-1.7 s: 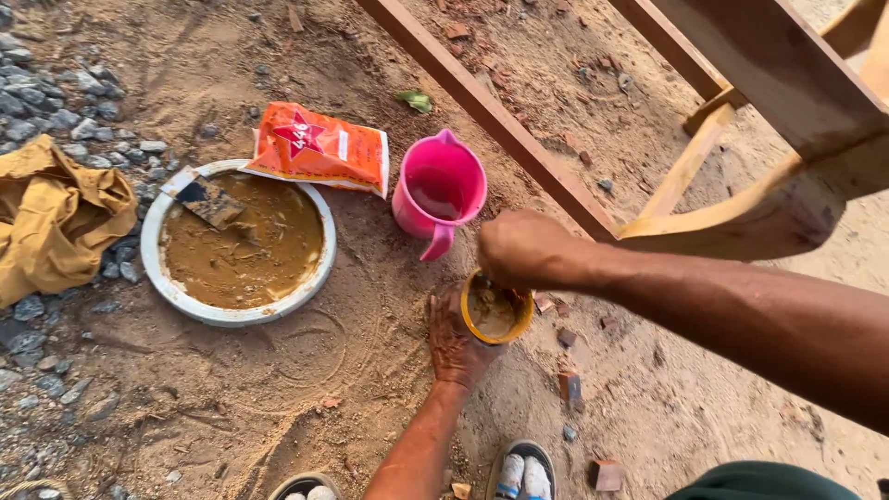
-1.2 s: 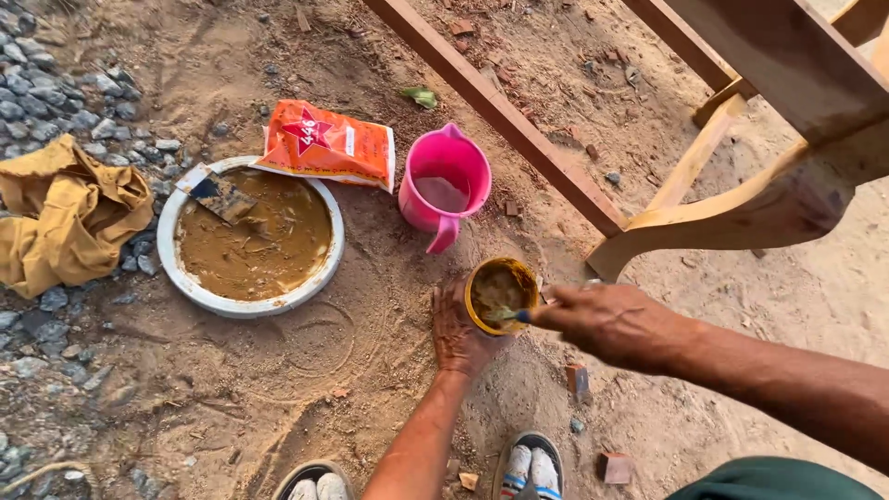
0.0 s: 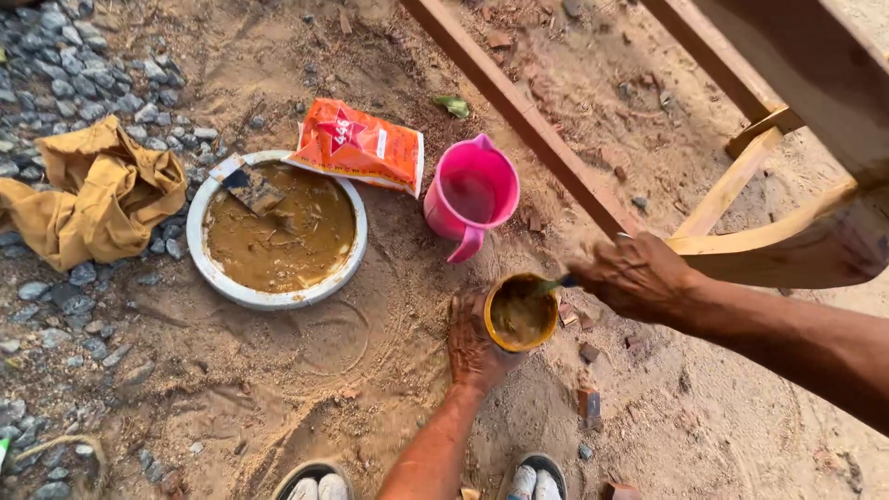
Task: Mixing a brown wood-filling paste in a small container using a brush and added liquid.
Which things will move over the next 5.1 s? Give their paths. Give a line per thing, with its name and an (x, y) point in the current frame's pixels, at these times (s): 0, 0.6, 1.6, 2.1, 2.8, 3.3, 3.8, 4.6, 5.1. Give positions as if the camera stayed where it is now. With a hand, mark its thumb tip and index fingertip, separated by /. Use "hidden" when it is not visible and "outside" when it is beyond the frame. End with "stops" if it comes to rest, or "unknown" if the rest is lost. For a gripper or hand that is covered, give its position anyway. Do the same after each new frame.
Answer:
wooden-handled putty knife with blue trim: (572, 281) (583, 326) (555, 362) (590, 375) (597, 306) (593, 303) (608, 311) (588, 325) (554, 285)
left hand: (534, 348)/(491, 286) (533, 342)/(492, 286) (539, 339)/(499, 284) (546, 353)/(506, 290) (546, 359)/(515, 288) (554, 359)/(533, 297) (549, 362)/(532, 301) (526, 352)/(502, 291) (520, 347)/(494, 282)
right hand: (589, 276)/(561, 261) (582, 316)/(621, 345) (569, 353)/(552, 383) (613, 386)/(589, 395) (581, 294)/(582, 305) (603, 283)/(603, 296) (623, 281)/(623, 293) (593, 296)/(594, 308) (568, 251)/(575, 266)

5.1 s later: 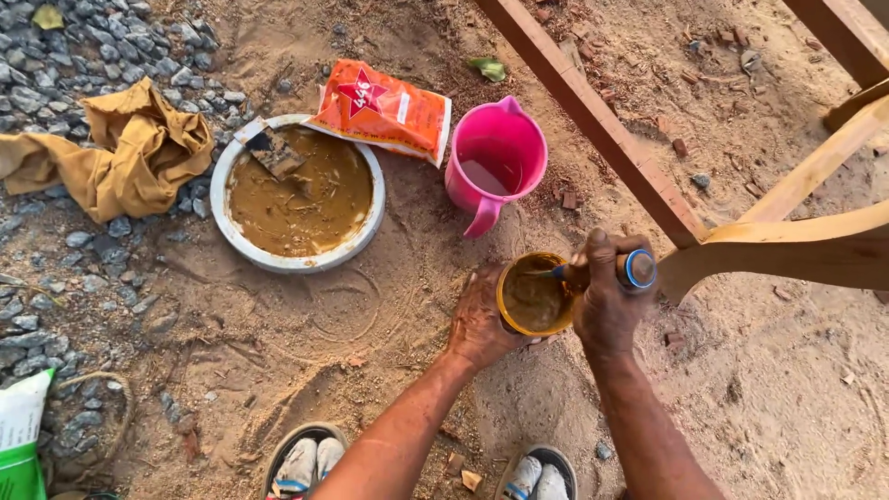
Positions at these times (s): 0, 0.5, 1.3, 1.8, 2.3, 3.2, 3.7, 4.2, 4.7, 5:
wooden-handled putty knife with blue trim: (579, 274) (592, 310) (559, 299) (578, 270) (570, 311) (566, 318) (582, 272) (605, 305) (581, 304) (626, 315)
left hand: (544, 338)/(519, 266) (541, 343)/(510, 264) (541, 340)/(509, 263) (539, 340)/(511, 263) (539, 340)/(508, 262) (542, 343)/(510, 264) (531, 343)/(512, 266) (491, 319)/(493, 254) (407, 235)/(436, 225) (237, 219)/(267, 166)
right hand: (598, 236)/(605, 254) (604, 270)/(610, 285) (575, 266)/(583, 280) (588, 231)/(593, 244) (595, 278)/(606, 296) (579, 286)/(586, 300) (594, 239)/(600, 251) (609, 271)/(614, 284) (596, 267)/(604, 283) (638, 278)/(646, 292)

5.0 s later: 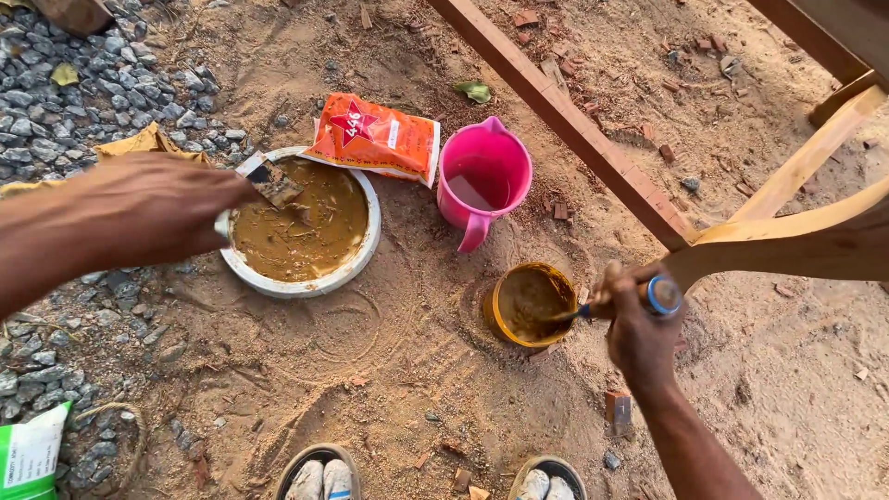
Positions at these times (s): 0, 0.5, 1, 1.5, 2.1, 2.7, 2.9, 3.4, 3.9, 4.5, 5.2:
wooden-handled putty knife with blue trim: (600, 308) (553, 291) (587, 283) (560, 314) (548, 308) (545, 290) (573, 295) (550, 309) (539, 276) (547, 268) (543, 261)
left hand: (231, 248)/(256, 199) (293, 330)/(304, 280) (512, 360)/(515, 255) (525, 358)/(505, 252) stops
right hand: (608, 272)/(617, 284) (564, 258)/(575, 273) (599, 247)/(607, 257) (574, 276)/(579, 291) (567, 266)/(578, 279) (559, 251)/(567, 264) (578, 250)/(586, 263) (564, 267)/(573, 279) (555, 241)/(562, 255) (562, 237)/(571, 249) (556, 225)/(561, 238)

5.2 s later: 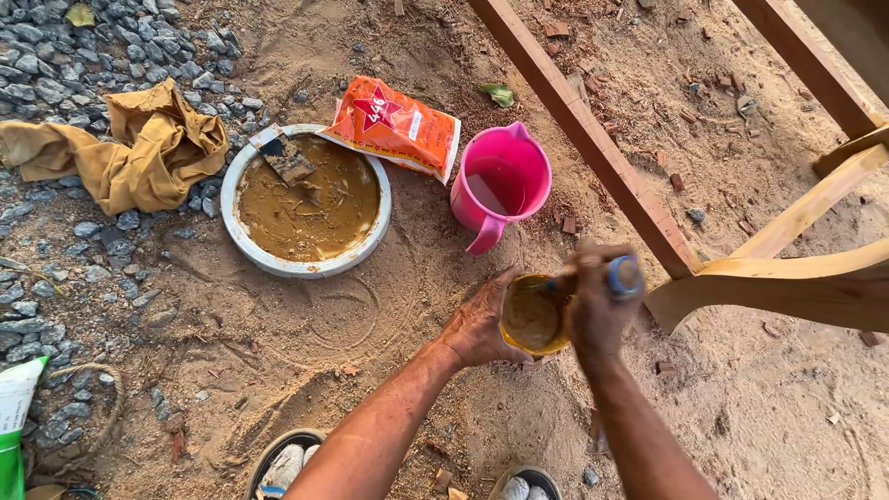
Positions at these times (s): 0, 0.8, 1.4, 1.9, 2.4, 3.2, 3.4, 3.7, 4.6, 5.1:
wooden-handled putty knife with blue trim: (569, 283) (567, 286) (590, 309) (573, 339) (597, 285) (637, 332) (664, 330) (675, 331) (612, 320) (612, 328)
right hand: (589, 250)/(591, 263) (587, 259)/(592, 269) (604, 273)/(609, 286) (596, 310)/(601, 324) (632, 257)/(639, 263) (734, 328)/(709, 332) (778, 329)/(748, 332) (798, 327)/(765, 328) (677, 299)/(666, 309) (643, 316)/(642, 315)

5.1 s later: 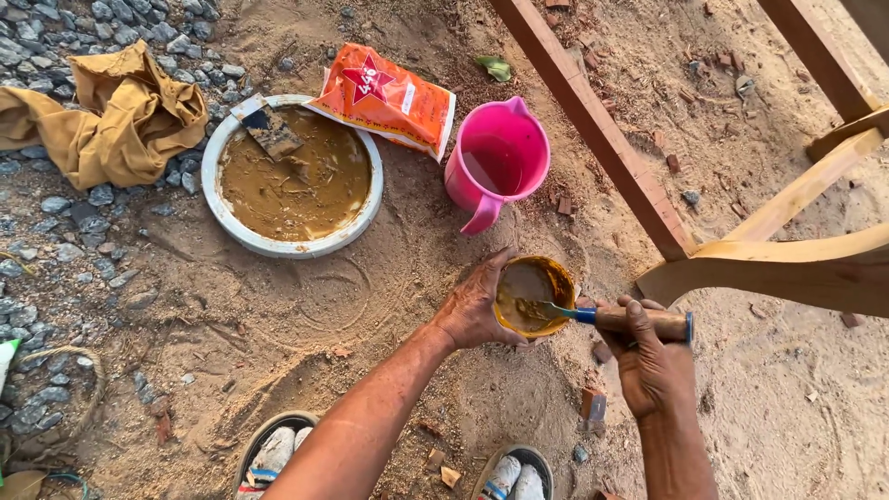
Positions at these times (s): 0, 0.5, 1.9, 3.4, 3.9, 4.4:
wooden-handled putty knife with blue trim: (604, 318) (604, 328) (580, 300) (596, 284) (558, 301) (584, 261)
right hand: (637, 307)/(634, 305) (659, 324)/(650, 326) (586, 298)/(609, 290) (598, 252)/(613, 256) (564, 273)/(579, 276) (587, 230)/(605, 236)

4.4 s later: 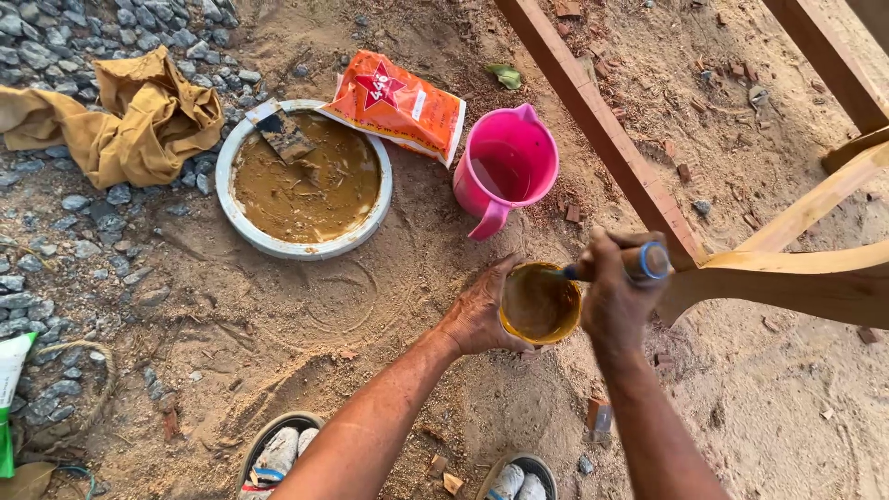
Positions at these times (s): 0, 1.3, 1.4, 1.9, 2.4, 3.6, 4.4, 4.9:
wooden-handled putty knife with blue trim: (592, 269) (562, 324) (568, 340) (597, 276) (552, 315) (583, 316) (562, 268) (598, 319)
right hand: (596, 238)/(613, 245) (568, 301)/(582, 303) (574, 319)/(591, 320) (606, 241)/(623, 246) (518, 295)/(531, 292) (594, 333)/(586, 306) (581, 265)/(596, 254) (601, 313)/(650, 320)

